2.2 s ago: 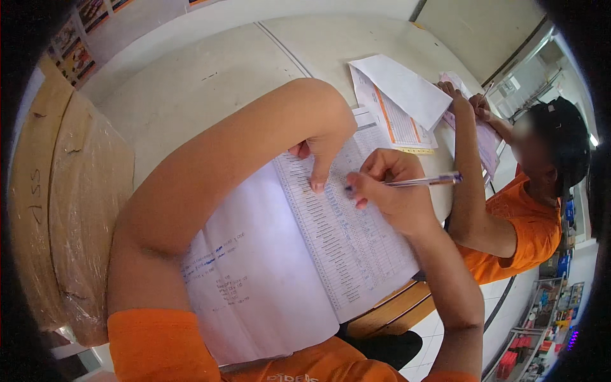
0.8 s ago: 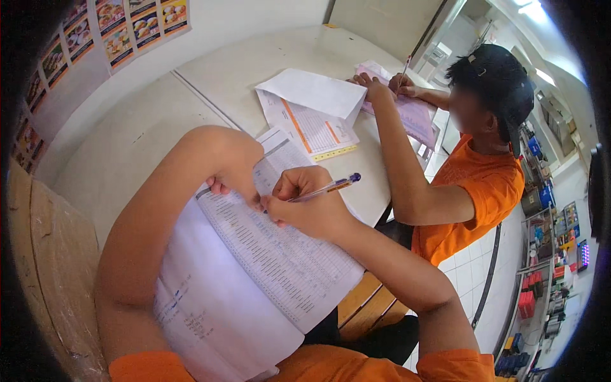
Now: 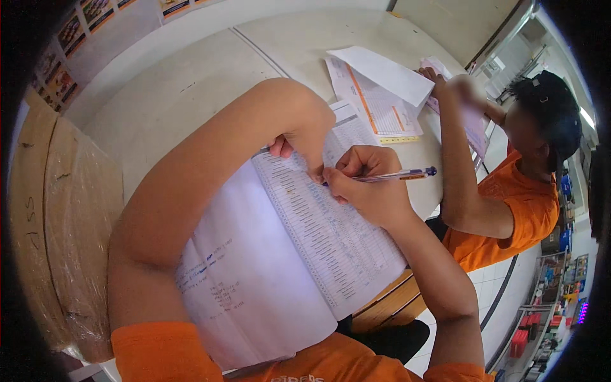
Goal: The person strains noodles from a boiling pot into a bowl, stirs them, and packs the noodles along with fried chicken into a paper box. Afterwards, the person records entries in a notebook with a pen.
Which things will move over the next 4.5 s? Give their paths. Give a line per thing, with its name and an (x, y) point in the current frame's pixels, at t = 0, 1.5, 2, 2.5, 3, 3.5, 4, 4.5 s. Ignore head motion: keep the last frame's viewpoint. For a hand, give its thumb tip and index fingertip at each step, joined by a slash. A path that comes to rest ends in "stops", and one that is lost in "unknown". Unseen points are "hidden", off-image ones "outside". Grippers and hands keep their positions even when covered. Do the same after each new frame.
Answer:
clear ballpoint pen with blue cap: (381, 178) (384, 181) (386, 179) (400, 170) (386, 189) stops
left hand: (308, 178)/(291, 146) (308, 181)/(289, 144) (311, 178)/(286, 146) (309, 182)/(290, 142) (301, 194)/(285, 151) (308, 191)/(285, 152) (310, 192)/(288, 151) (312, 188)/(288, 150)
right hand: (328, 172)/(345, 180) (330, 172)/(344, 186) (331, 170)/(348, 183) (346, 159)/(357, 171) (332, 181)/(353, 190) (332, 180)/(352, 189) (332, 179)/(350, 191) (335, 175)/(353, 190)

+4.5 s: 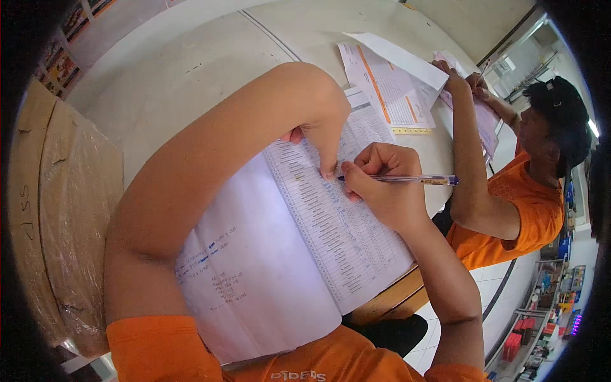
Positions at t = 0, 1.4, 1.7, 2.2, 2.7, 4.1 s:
right hand: (346, 163)/(364, 180) (350, 167)/(367, 181) (347, 173)/(366, 185) (347, 172)/(366, 184) (349, 172)/(367, 186) (346, 177)/(363, 188)

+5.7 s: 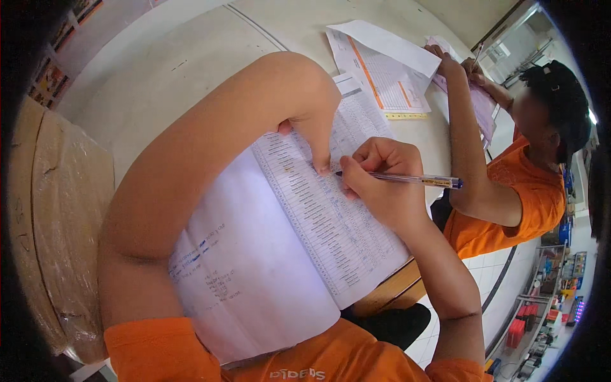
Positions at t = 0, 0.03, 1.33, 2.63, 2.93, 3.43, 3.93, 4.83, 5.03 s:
clear ballpoint pen with blue cap: (399, 179) (399, 178) (416, 176) (415, 164) (419, 171) (403, 188) (416, 190) (408, 188) (406, 188)
left hand: (313, 173)/(285, 127) (312, 174)/(286, 126) (316, 171)/(297, 142) (306, 177)/(294, 139) (305, 177)/(296, 143) (307, 178)/(297, 146) (302, 186)/(297, 144) (319, 185)/(301, 149) (325, 179)/(301, 145)
right hand: (344, 159)/(358, 175) (344, 159)/(359, 174) (363, 147)/(382, 150) (358, 149)/(379, 168) (367, 148)/(380, 157) (338, 184)/(361, 184) (359, 170)/(382, 183) (348, 179)/(365, 187) (348, 177)/(365, 188)

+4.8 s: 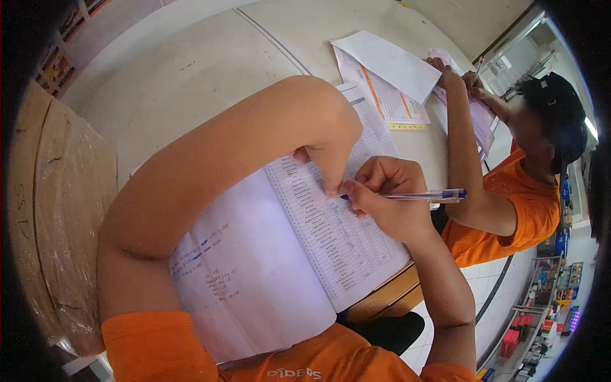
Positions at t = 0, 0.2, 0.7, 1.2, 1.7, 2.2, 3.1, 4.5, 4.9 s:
clear ballpoint pen with blue cap: (405, 196) (403, 196) (402, 202) (404, 201) (406, 204) (403, 205) (405, 206) (409, 209) (408, 214)
left hand: (319, 191)/(303, 155) (326, 185)/(303, 151) (325, 184)/(305, 155) (327, 185)/(300, 151) (325, 189)/(303, 150) (322, 192)/(300, 151) (323, 190)/(301, 150) (326, 199)/(313, 174) (331, 192)/(313, 172)
right hand: (347, 186)/(364, 194) (347, 184)/(363, 194) (347, 186)/(367, 198) (349, 183)/(369, 197) (351, 188)/(369, 199) (352, 188)/(373, 202) (351, 187)/(371, 200) (353, 197)/(368, 207) (353, 197)/(372, 208)

